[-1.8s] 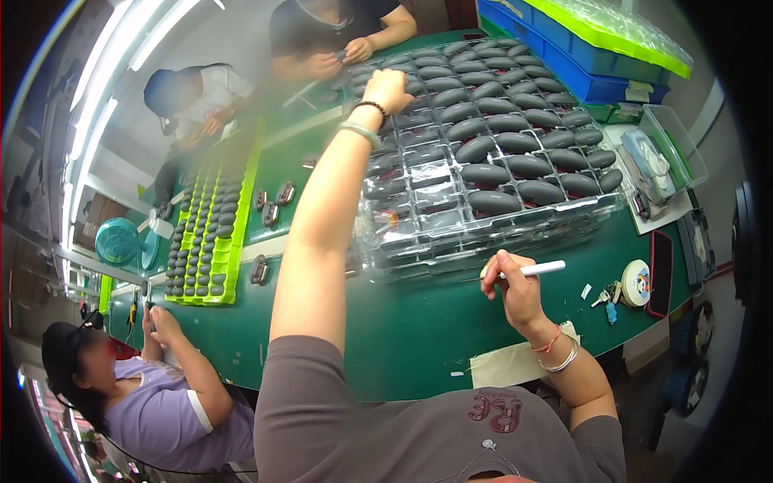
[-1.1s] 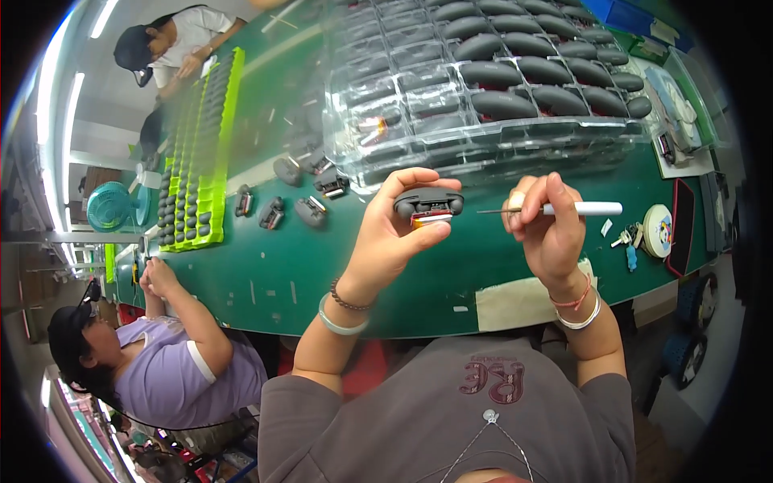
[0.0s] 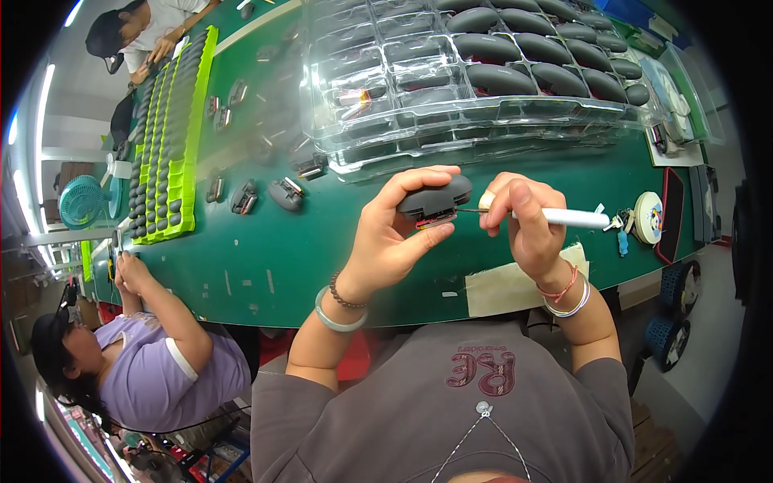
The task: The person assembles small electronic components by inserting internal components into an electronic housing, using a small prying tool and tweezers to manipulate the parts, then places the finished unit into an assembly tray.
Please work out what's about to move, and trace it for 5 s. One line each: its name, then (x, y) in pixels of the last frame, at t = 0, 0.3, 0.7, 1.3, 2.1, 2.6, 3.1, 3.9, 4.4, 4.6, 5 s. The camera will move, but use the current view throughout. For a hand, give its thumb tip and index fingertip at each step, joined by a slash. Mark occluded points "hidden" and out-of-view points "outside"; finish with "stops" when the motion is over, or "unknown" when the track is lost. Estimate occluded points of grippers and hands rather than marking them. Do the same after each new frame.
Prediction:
white-handled prying tool: (550, 216) (547, 213) (545, 212) (514, 192) (533, 199) (533, 197) (520, 194) (502, 191) (536, 195) stops
right hand: (524, 181)/(494, 223) (522, 182)/(493, 225) (524, 179)/(494, 226) (505, 160)/(502, 203) (522, 164)/(499, 218) (524, 162)/(504, 215) unknown

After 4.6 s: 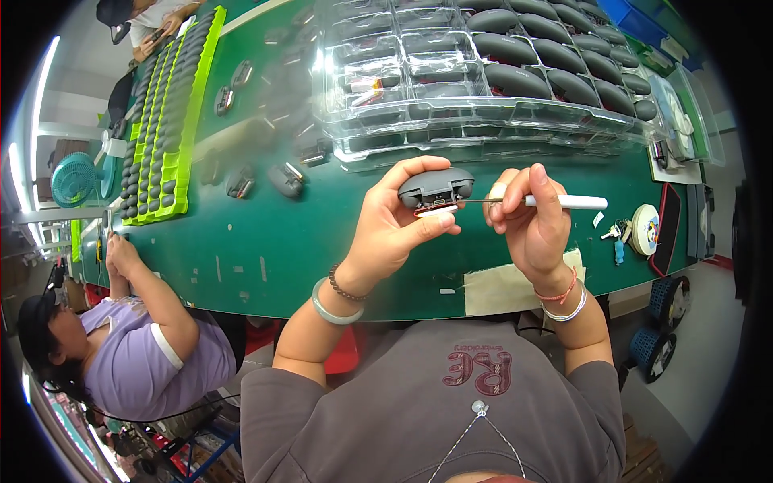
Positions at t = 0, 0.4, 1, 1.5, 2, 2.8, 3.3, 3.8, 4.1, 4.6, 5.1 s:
white-handled prying tool: (547, 200) (543, 198) (527, 187) (540, 196) (543, 183) (556, 198) (563, 214) (555, 217) (549, 211) (517, 193) (536, 200)
dark gray electronic housing: (436, 191) (443, 195) (433, 185) (228, 101) hidden hidden hidden hidden hidden hidden hidden
dark gray electronic housing: hidden hidden hidden hidden outside (314, 26) (435, 187) (439, 194) stops
left hand: (455, 215)/(447, 164) (459, 225)/(452, 168) (448, 207)/(439, 157) (247, 96)/(240, 89) outside (298, 37)/(313, 14) (445, 220)/(440, 156) unknown
right hand: (545, 163)/(508, 210) (537, 163)/(507, 213) (520, 156)/(506, 194) (538, 159)/(514, 203) (526, 149)/(505, 188) (542, 163)/(517, 210) (558, 178)/(515, 223) (536, 183)/(498, 222) (534, 176)/(499, 222) (512, 161)/(505, 204) (528, 165)/(502, 211)

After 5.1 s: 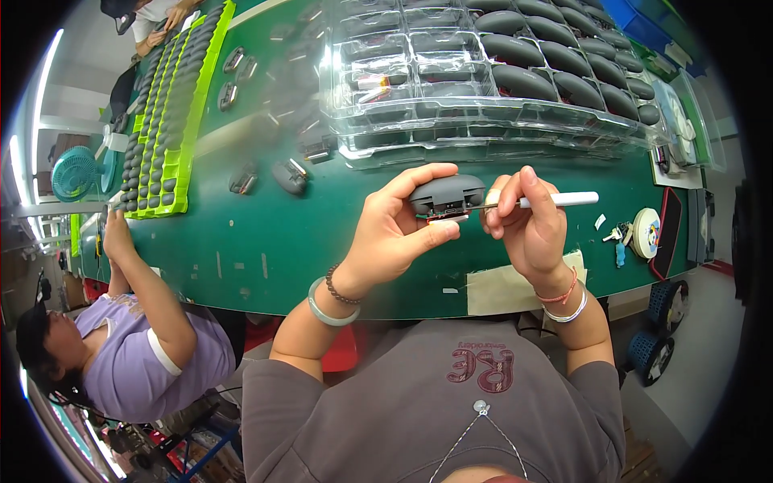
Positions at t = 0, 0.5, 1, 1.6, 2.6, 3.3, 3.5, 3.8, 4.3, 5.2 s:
white-handled prying tool: (541, 202) (544, 203) (529, 194) (554, 211) (559, 197) (555, 183) (551, 180) (567, 195) (577, 206) (547, 188)
dark gray electronic housing: (448, 197) (450, 198) (448, 197) (444, 197) (232, 68) hidden hidden hidden hidden hidden
dark gray electronic housing: hidden hidden hidden hidden hidden outside outside outside (439, 170) (459, 193)
left hand: (458, 227)/(454, 169) (459, 227)/(455, 169) (456, 226)/(453, 169) (452, 221)/(448, 171) (243, 72)/(233, 72) outside outside outside (462, 201)/(451, 144) (473, 226)/(469, 165)
right hand: (534, 166)/(507, 212) (534, 168)/(509, 213) (524, 160)/(512, 203) (555, 175)/(515, 213) (551, 160)/(522, 206) (534, 150)/(512, 189) (524, 149)/(504, 188) (541, 159)/(514, 200) (575, 170)/(532, 210) (540, 158)/(521, 204)

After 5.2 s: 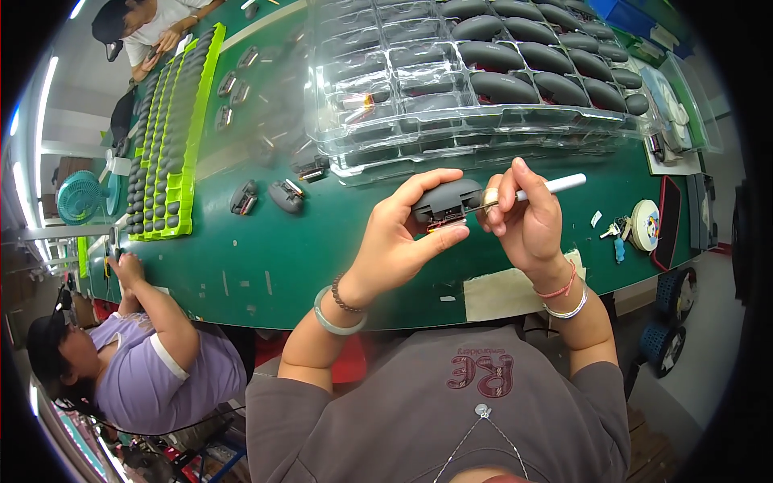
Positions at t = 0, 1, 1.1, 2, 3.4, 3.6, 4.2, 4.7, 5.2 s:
white-handled prying tool: (534, 191) (542, 193) (539, 188) (548, 184) (556, 217) (554, 218) (535, 197) (539, 203) (531, 201)
dark gray electronic housing: (447, 203) (432, 198) (428, 195) hidden hidden hidden hidden hidden hidden
dark gray electronic housing: hidden hidden hidden outside (434, 196) (438, 200) (444, 202) (433, 198) (440, 204)
left hand: (463, 234)/(455, 174) (455, 218)/(444, 175) (450, 221)/(439, 177) outside (447, 226)/(430, 167) (453, 233)/(436, 173) (456, 233)/(439, 173) (448, 225)/(429, 170) (455, 233)/(438, 177)
right hand: (525, 161)/(509, 209) (542, 158)/(516, 204) (539, 152)/(514, 198) (537, 151)/(515, 194) (548, 183)/(507, 226) (539, 185)/(500, 227) (529, 164)/(510, 215) (532, 165)/(503, 213) (523, 167)/(500, 219)

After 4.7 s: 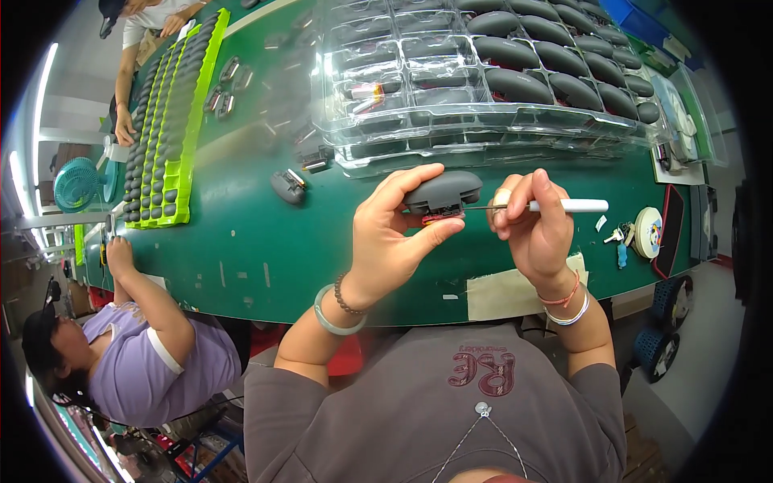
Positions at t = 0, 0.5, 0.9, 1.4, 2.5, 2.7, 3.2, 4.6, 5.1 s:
white-handled prying tool: (550, 206) (542, 204) (545, 206) (540, 201) (556, 197) (552, 187) (551, 183) (559, 215) (558, 213)
dark gray electronic housing: (442, 196) (449, 201) (450, 203) (451, 204) (233, 108) (235, 65) hidden hidden hidden
dark gray electronic housing: hidden hidden hidden hidden hidden hidden outside (441, 192) (443, 193)
left hand: (457, 224)/(439, 167) (463, 232)/(448, 174) (463, 231)/(448, 176) (464, 234)/(451, 178) (261, 106)/(239, 93) (248, 59)/(230, 63) outside (458, 219)/(447, 163) (458, 222)/(446, 164)
right hand: (544, 167)/(513, 214) (536, 170)/(510, 220) (537, 172)/(510, 221) (535, 168)/(515, 218) (554, 161)/(532, 206) (546, 156)/(524, 197) (531, 155)/(512, 192) (552, 179)/(512, 218) (547, 179)/(510, 217)

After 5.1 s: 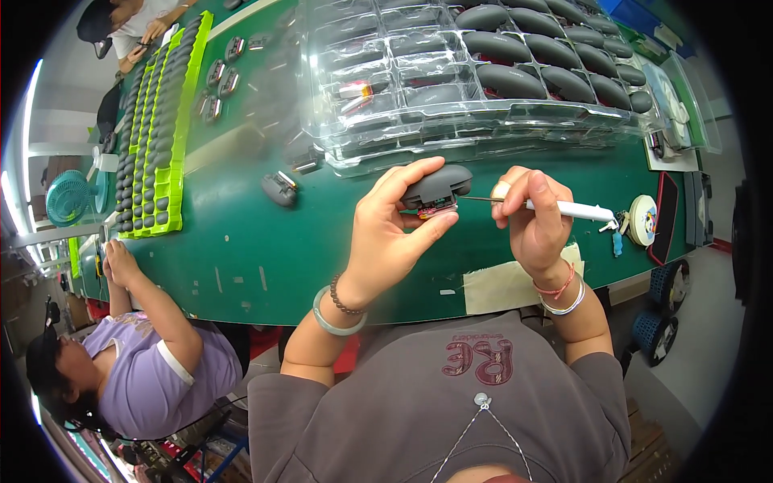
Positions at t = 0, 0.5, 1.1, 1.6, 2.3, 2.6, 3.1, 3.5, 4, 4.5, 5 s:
white-handled prying tool: (552, 206) (542, 197) (521, 183) (530, 187) (542, 185) (535, 177) (544, 175) (544, 169) (554, 184) (560, 195) (558, 204)
dark gray electronic housing: (435, 190) (441, 195) (436, 193) (444, 198) (363, 214) (220, 74) hidden hidden hidden hidden hidden
dark gray electronic housing: hidden hidden hidden hidden hidden hidden hidden outside outside (425, 254) (432, 196)
left hand: (452, 218)/(437, 160) (458, 222)/(448, 167) (457, 219)/(443, 168) (461, 222)/(450, 172) (374, 232)/(368, 180) (237, 74)/(222, 70) outside outside outside (445, 202)/(457, 180) (432, 192)/(440, 160)
right hand: (540, 172)/(504, 211) (528, 165)/(501, 213) (510, 154)/(499, 192) (517, 156)/(501, 201) (537, 151)/(524, 196) (527, 147)/(512, 190) (525, 146)/(510, 185) (516, 146)/(500, 183) (530, 157)/(511, 200) (553, 165)/(520, 206) (537, 182)/(507, 213)

